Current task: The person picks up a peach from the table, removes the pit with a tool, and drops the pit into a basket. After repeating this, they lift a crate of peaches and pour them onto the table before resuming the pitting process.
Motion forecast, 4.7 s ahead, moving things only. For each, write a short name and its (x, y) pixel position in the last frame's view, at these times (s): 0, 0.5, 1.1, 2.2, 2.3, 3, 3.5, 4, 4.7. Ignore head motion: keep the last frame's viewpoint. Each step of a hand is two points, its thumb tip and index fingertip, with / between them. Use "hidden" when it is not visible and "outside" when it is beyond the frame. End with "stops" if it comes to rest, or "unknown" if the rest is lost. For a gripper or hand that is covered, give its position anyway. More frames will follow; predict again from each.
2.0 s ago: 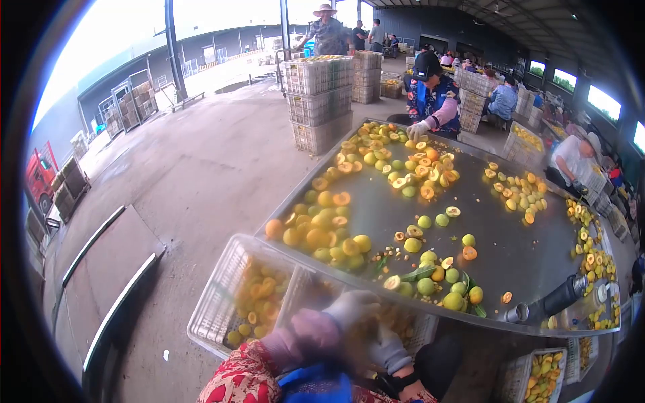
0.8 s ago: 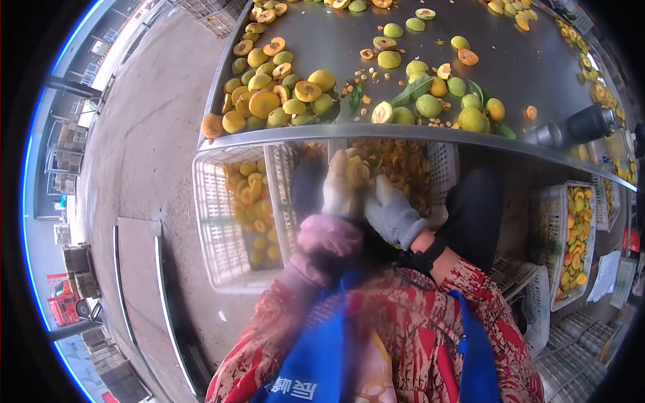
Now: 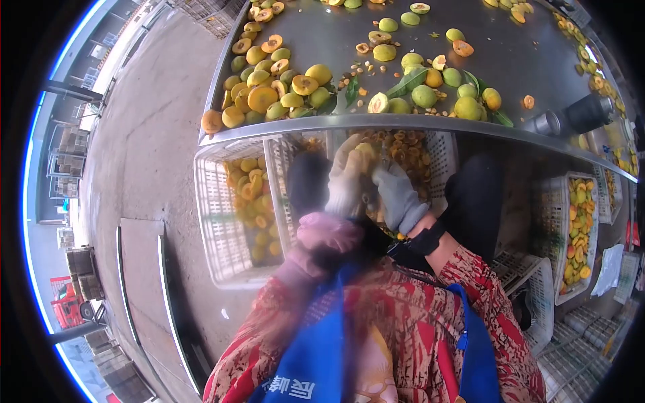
metal pitting tool: (381, 161) (363, 176) (365, 183) (372, 190) (381, 183) (369, 169) (358, 156) (362, 169) (375, 193)
yellow peach half: (363, 156) (353, 166) (355, 169) (353, 165) (318, 155) hidden hidden hidden hidden
yellow peach half: (304, 85) (304, 85) (304, 85) (304, 85) (304, 85) (323, 118) (340, 152) (354, 158) (369, 168)
left hand: (353, 146)/(359, 138) (329, 148)/(354, 148) (333, 146)/(359, 150) (338, 136)/(357, 146) (292, 130)/(310, 133) (333, 61)/(324, 51) (319, 135)/(339, 127) (353, 151)/(353, 141) (381, 156)/(375, 151)
right hand: (370, 174)/(368, 172) (361, 191)/(368, 184) (364, 199)/(363, 202) (379, 211)/(377, 213) (386, 200)/(384, 187) (385, 186)/(383, 177) (360, 176)/(363, 174) (363, 181)/(368, 179) (372, 202)/(374, 208)

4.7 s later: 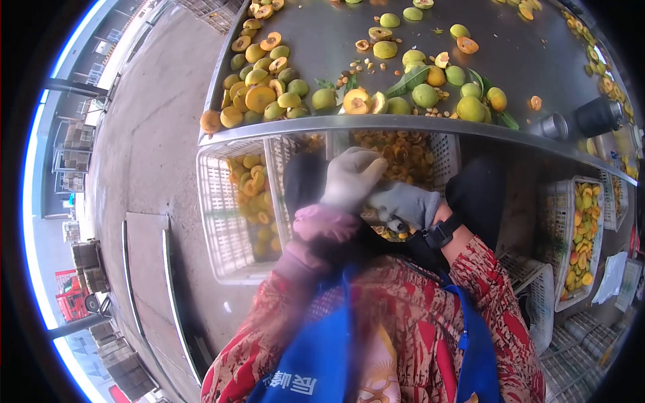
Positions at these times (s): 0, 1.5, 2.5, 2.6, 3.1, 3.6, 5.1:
metal pitting tool: (371, 196) (412, 122) (364, 181) (364, 179) (362, 177) (364, 175) (362, 209)
yellow peach half: (357, 102) hidden (343, 176) (344, 175) (350, 165) (353, 161) (319, 173)
left hand: (377, 159)/(372, 154) (377, 119)/(376, 113) (324, 146)/(351, 148) (324, 146)/(351, 148) (332, 140)/(353, 144) (328, 142)/(352, 145) (290, 138)/(313, 142)
right hand: (367, 206)/(369, 211) (402, 139)/(402, 123) (357, 200)/(363, 193) (355, 200)/(362, 191) (357, 194)/(358, 188) (358, 187)/(362, 178) (367, 224)/(364, 228)

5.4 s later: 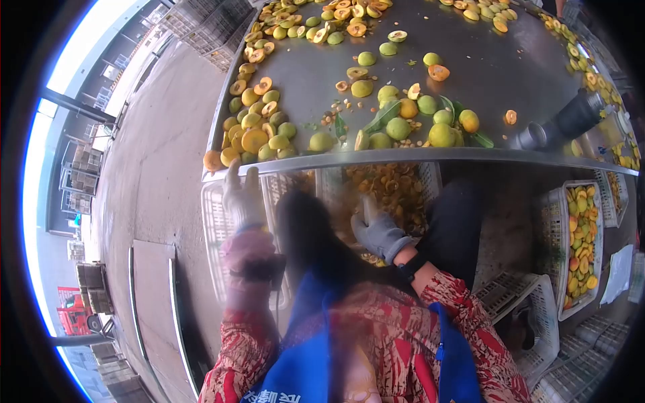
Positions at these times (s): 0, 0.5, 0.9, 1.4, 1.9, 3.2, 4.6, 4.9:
metal pitting tool: (364, 206) (374, 202) (384, 198) (363, 194) (341, 199) (343, 211) (369, 222) (356, 194)
yellow peach half: hidden hidden (378, 112) (344, 190) (331, 195) (339, 198) (269, 185) hidden
left hand: (258, 167)/(241, 159) (434, 128)/(438, 125) (366, 97)/(379, 95) (332, 179)/(344, 169) (316, 185)/(331, 176) (326, 179)/(340, 182) (259, 175)/(267, 171) (223, 221)/(210, 219)
right hand: (357, 218)/(363, 200) (363, 220)/(373, 213) (373, 212)/(374, 210) (358, 204)/(364, 200) (337, 211)/(342, 217) (337, 221)/(339, 226) (364, 235)/(362, 224) (358, 213)/(362, 205)

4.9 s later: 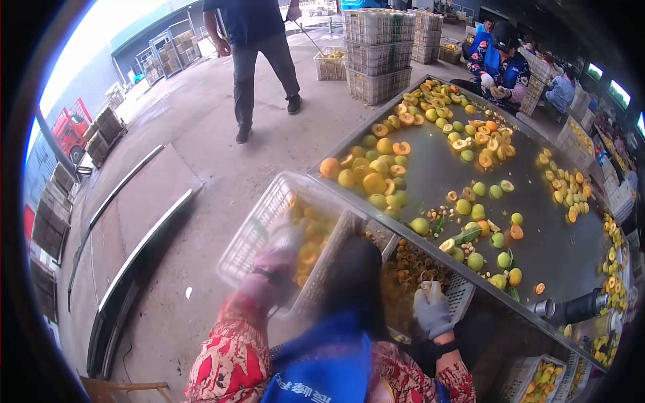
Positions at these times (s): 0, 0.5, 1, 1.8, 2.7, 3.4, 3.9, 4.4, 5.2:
metal pitting tool: (426, 280) (424, 247) (487, 294) (495, 308) (288, 269) (255, 136) (278, 153) (290, 132) (330, 74)
white plastic peach crate: (332, 64) (332, 64) (332, 64) (332, 64) (332, 64) (332, 64) (290, 101) (305, 82) (332, 21)
left hand: (311, 222)/(297, 209) (354, 186)/(339, 159) (335, 187)/(317, 176) outside (111, 353)/(117, 358) (184, 105)/(185, 110) (279, 100)/(281, 97) (276, 100)/(277, 100) (326, 12)/(325, 18)
right hand: (419, 293)/(424, 290) (422, 251)/(429, 246) (476, 300)/(477, 295) (492, 325)/(496, 323) (274, 278)/(285, 278) (252, 133)/(256, 135) (287, 149)/(287, 154) (286, 164)/(287, 167) (329, 72)/(331, 74)

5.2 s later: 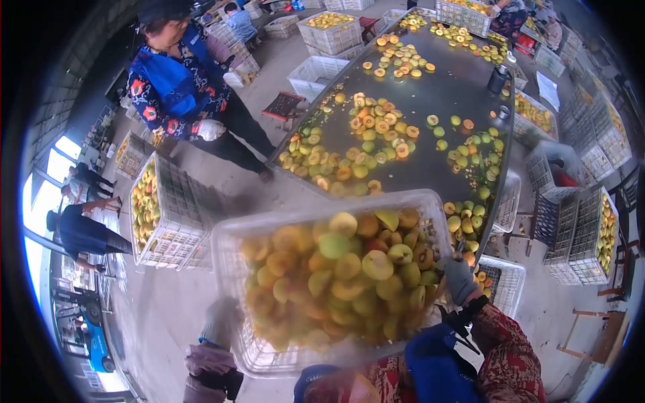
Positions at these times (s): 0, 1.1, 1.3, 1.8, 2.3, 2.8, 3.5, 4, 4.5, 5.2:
metal pitting tool: (453, 264) hidden hidden hidden hidden hidden (493, 205) (492, 157) (479, 91) hidden
white plastic peach crate: (335, 282) (394, 205) (402, 192) (413, 153) (414, 143) (410, 146) (409, 136) (407, 136) (388, 109) (403, 125)
left hand: (232, 300)/(236, 302) (332, 250)/(340, 248) (335, 231)/(341, 232) (360, 144)/(366, 144) (358, 112)/(361, 95) (338, 164)/(331, 156) (320, 127)/(321, 133) (342, 76)/(341, 88) (290, 53)/(294, 64) (250, 84)/(265, 85)
right hand: (439, 268)/(435, 267) (400, 274)/(401, 269) (416, 257)/(416, 255) (448, 139)/(446, 141) (511, 159)/(512, 154) (504, 180)/(493, 178) (498, 189)/(492, 191) (502, 138)/(492, 147) (478, 75)/(477, 81) (497, 110)/(499, 115)

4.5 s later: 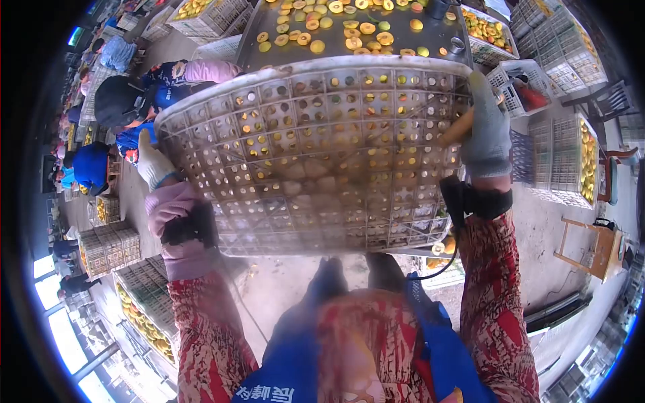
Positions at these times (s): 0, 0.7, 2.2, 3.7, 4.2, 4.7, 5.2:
metal pitting tool: (468, 121) hidden (572, 371) hidden (624, 204) (624, 208) (627, 196)
white plastic peach crate: (317, 159) (368, 210) (578, 331) (600, 180) (605, 178) (613, 167) (625, 172)
left hand: (148, 132)/(163, 140) (139, 238)/(152, 214) (555, 300)/(552, 294) (594, 181)/(590, 177) (593, 183)/(589, 172) (604, 151)/(599, 143) unknown
right hand: (468, 94)/(461, 92) (507, 209)/(509, 214) (577, 364)/(577, 361) (628, 231)/(631, 222) (623, 206)/(622, 207) (623, 210)/(622, 211) (628, 190)/(627, 184)

